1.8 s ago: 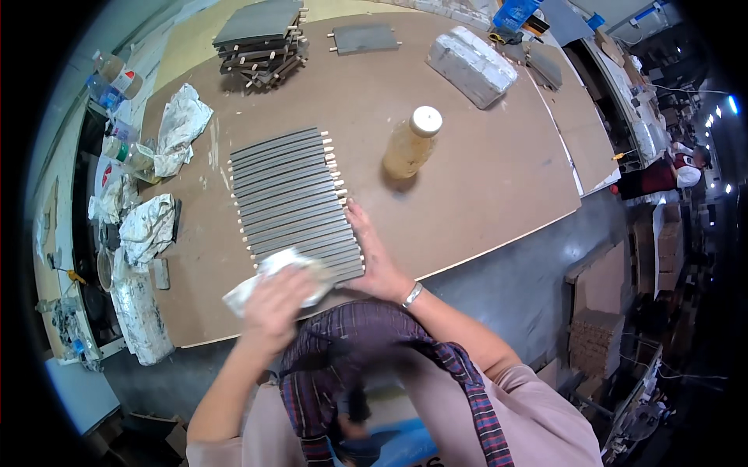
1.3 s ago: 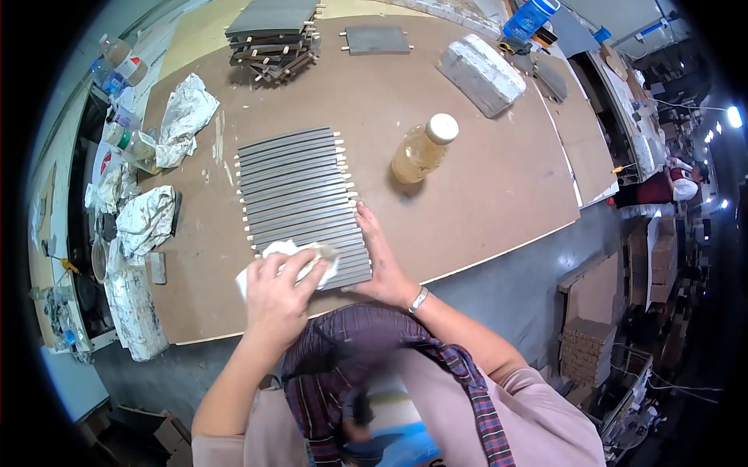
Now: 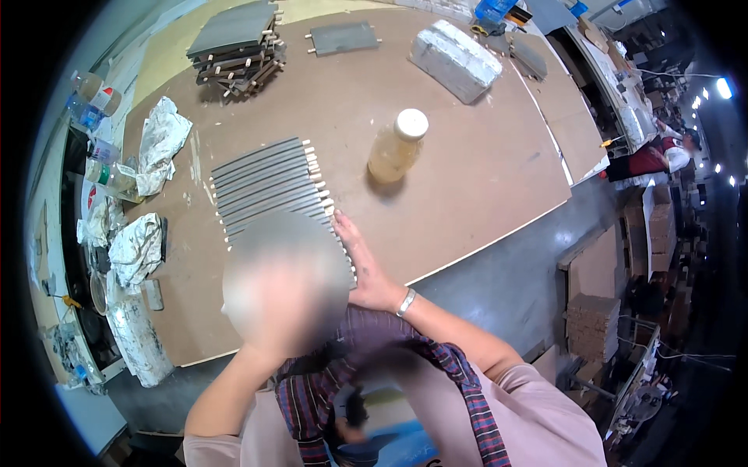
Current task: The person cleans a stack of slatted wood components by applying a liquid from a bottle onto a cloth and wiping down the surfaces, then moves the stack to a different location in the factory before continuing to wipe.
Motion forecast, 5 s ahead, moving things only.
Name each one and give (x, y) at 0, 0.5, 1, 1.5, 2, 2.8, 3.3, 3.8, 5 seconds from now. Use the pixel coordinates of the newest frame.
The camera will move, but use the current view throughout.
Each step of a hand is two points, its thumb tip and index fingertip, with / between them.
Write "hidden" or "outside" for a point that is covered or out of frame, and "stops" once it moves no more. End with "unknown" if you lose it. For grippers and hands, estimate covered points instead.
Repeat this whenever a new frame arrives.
stained white wiping cloth: (271, 286) (278, 276) (269, 289) (217, 292) (151, 246) stops
aligned stack of gray doweled wood panels: (276, 204) (269, 208) (280, 224) (287, 230) (289, 226) (281, 228) stops
left hand: (331, 291)/(327, 259) (310, 285)/(308, 263) (266, 317)/(277, 302) (209, 307)/(217, 295) (194, 235)/(185, 208) (217, 212)/(213, 191) (262, 206)/(247, 161) (269, 203)/(250, 161) (268, 202)/(251, 163)
right hand: (326, 290)/(334, 220) (325, 293)/(326, 225) (333, 294)/(333, 221) (334, 294)/(340, 226) (333, 296)/(341, 224) (314, 165)/(312, 143) (304, 200)/(306, 145) (308, 199)/(314, 144) (305, 226)/(315, 157)

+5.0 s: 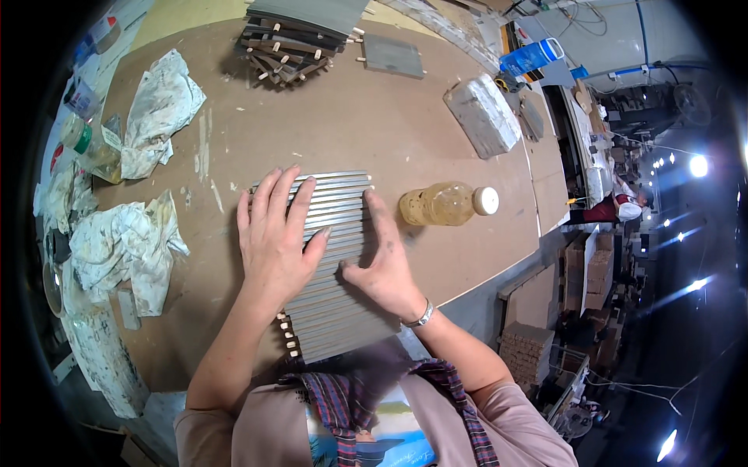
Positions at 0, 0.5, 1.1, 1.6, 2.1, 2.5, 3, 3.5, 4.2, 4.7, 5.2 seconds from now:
stained white wiping cloth: (138, 250) (138, 250) (138, 250) (138, 250) (138, 250) (138, 250) (149, 245) (214, 237) (331, 219) (148, 262) (148, 262)
aligned stack of gray doweled wood panels: (330, 263) (325, 256) (311, 259) (318, 260) (320, 262) (323, 258) (320, 261) (310, 256) (318, 264) (319, 256) (328, 261)
left hand: (316, 231)/(308, 182) (286, 215)/(293, 173) (279, 211)/(283, 173) (292, 222)/(299, 180) (299, 223)/(304, 180) (250, 231)/(238, 185) (146, 264)/(139, 238) (208, 285)/(210, 263) (280, 281)/(282, 257) (294, 282)/(301, 264) (323, 267)/(325, 225)
right hand: (350, 262)/(373, 192) (314, 246)/(363, 186) (298, 241)/(349, 184) (321, 249)/(364, 190) (328, 251)/(365, 191) (389, 203)/(393, 181) (360, 188)/(350, 164) (341, 185)/(336, 159) (348, 185)/(341, 159) (356, 186)/(352, 159) (377, 292)/(385, 286)

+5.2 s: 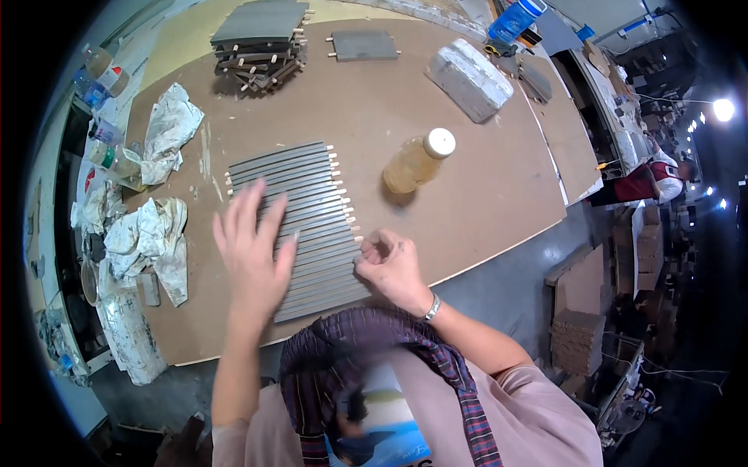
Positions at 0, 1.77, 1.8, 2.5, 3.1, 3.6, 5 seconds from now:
stained white wiping cloth: (161, 243) (161, 243) (161, 243) (134, 267) (126, 295) (160, 282) (182, 367)
left hand: (290, 233)/(282, 193) (239, 199)/(224, 171) (216, 210)/(201, 184) (115, 272)/(113, 262) (99, 263)/(103, 256) (157, 303)/(151, 293) (215, 383)/(198, 371)
right hand: (354, 260)/(364, 254) (366, 232)/(378, 221) (375, 235)/(386, 224) (199, 245)/(179, 217) (157, 305)/(147, 269) (174, 261)/(175, 266) (134, 334)/(127, 325)

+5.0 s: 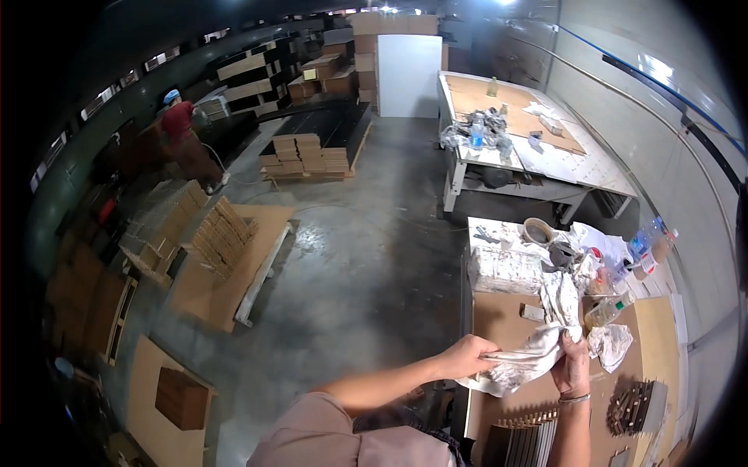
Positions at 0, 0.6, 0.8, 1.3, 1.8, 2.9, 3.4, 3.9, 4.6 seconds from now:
stained white wiping cloth: (528, 357) (502, 390) (509, 395) (535, 372) (544, 399) (542, 399) (546, 390) (570, 385) (590, 408)
white-capped bottle of amber liquid: outside outside outside outside (575, 466) (581, 434) outside outside outside
left hand: (497, 368)/(505, 355) (520, 381)/(533, 371) (523, 394)/(533, 384) (546, 363)/(552, 360) (555, 394)/(562, 395) (556, 383)/(558, 392) (561, 372)/(563, 378) (585, 367)/(587, 369) (578, 414)/(583, 428)
right hand: (565, 336)/(562, 323) (537, 378)/(531, 368) (543, 400)/(542, 388) outside outside (571, 444)/(595, 430) outside outside (568, 456)/(563, 448)

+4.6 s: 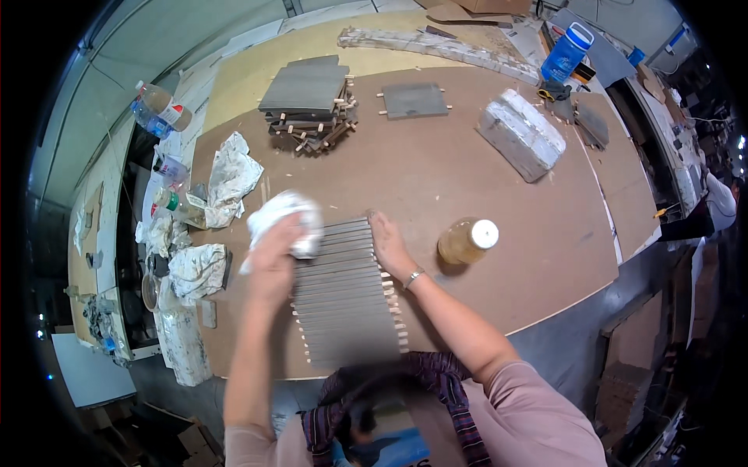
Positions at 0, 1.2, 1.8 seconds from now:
stained white wiping cloth: (286, 226) (308, 303) (322, 334)
left hand: (291, 253)/(312, 235) (331, 331)/(357, 321) (341, 353)/(363, 341)
right hand: (369, 216)/(361, 221) (376, 251)/(373, 220) (377, 355)/(390, 285)

